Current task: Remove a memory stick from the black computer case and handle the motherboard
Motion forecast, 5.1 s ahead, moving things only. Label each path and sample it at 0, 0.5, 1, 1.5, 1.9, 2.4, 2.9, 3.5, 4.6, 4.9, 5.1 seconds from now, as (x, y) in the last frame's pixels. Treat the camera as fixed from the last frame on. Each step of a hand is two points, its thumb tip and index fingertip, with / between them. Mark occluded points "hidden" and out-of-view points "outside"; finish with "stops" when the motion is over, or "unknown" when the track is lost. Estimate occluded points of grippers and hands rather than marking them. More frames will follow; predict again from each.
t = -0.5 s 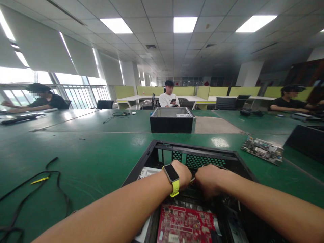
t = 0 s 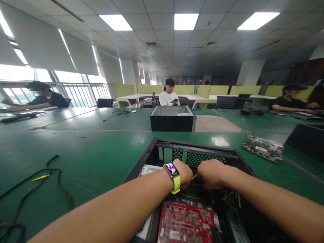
green memory stick: (194, 177) (194, 176) (194, 175) hidden hidden hidden hidden hidden (206, 129) (204, 131) (203, 131)
silver metal bracket: hidden hidden hidden hidden hidden (194, 176) (190, 183) (192, 157) (193, 149) stops
left hand: (182, 190)/(184, 184) (187, 177)/(186, 176) (188, 175)/(186, 177) unknown
right hand: (209, 186)/(206, 181) (211, 183)/(206, 179) (208, 183)/(203, 178) (199, 178)/(196, 176) (204, 175)/(204, 173) (203, 168)/(204, 167) (196, 169)/(193, 167) (195, 164)/(197, 168) (194, 143)/(201, 150) stops

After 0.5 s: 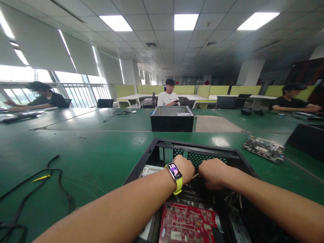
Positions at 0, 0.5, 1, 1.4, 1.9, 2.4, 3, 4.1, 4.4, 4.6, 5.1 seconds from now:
green memory stick: (195, 176) (195, 175) hidden hidden hidden hidden hidden (207, 130) (205, 131) (205, 131) (200, 135)
silver metal bracket: hidden hidden hidden hidden (195, 176) (191, 183) (193, 157) (194, 149) (193, 149) (192, 149) (190, 151)
right hand: (212, 183)/(207, 179) (209, 184)/(204, 178) (200, 178)/(197, 176) (205, 175)/(205, 174) (204, 168)/(205, 167) (197, 169)/(194, 168) (196, 164)/(198, 168) (195, 143)/(202, 150) (193, 143)/(201, 149) (194, 142)/(201, 149) (194, 147)/(201, 151)

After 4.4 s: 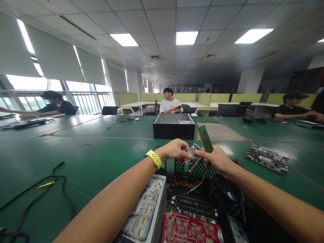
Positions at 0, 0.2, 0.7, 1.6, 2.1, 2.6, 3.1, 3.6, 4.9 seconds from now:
green memory stick: (206, 140) (205, 140) (201, 144) (196, 150) (201, 146) (195, 194) (195, 186) hidden hidden
left hand: (196, 159)/(189, 156) (194, 157)/(189, 155) (196, 157)/(187, 159) (193, 160)/(187, 160) (180, 174)/(181, 172) (175, 192)/(178, 177) (179, 203)/(183, 198) (184, 199)/(186, 192) (185, 207)/(186, 195)
right hand: (194, 151)/(203, 158) (195, 151)/(202, 158) (195, 155)/(202, 159) (195, 158)/(202, 166) (198, 150)/(202, 158) (210, 199)/(210, 197) (201, 202)/(203, 200) (205, 202)/(204, 199) (209, 208)/(205, 198)

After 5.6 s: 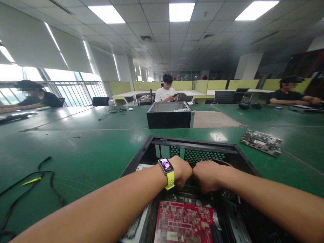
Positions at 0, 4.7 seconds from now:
loose motherboard: (262, 143) (193, 233)
right hand: (205, 193)/(201, 184) (192, 211)/(186, 201)

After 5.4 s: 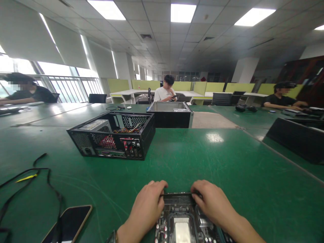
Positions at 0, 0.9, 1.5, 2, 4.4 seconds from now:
loose motherboard: (184, 223) (184, 223) (183, 219) (183, 218) (260, 142)
left hand: (159, 199)/(168, 192) (157, 203)/(166, 194) (158, 204)/(167, 197) (159, 202)/(168, 198) (146, 155)/(140, 145)
right hand: (196, 195)/(193, 197) (193, 198)/(190, 197) (193, 197)/(190, 197) (195, 199)/(191, 197) (243, 157)/(238, 153)

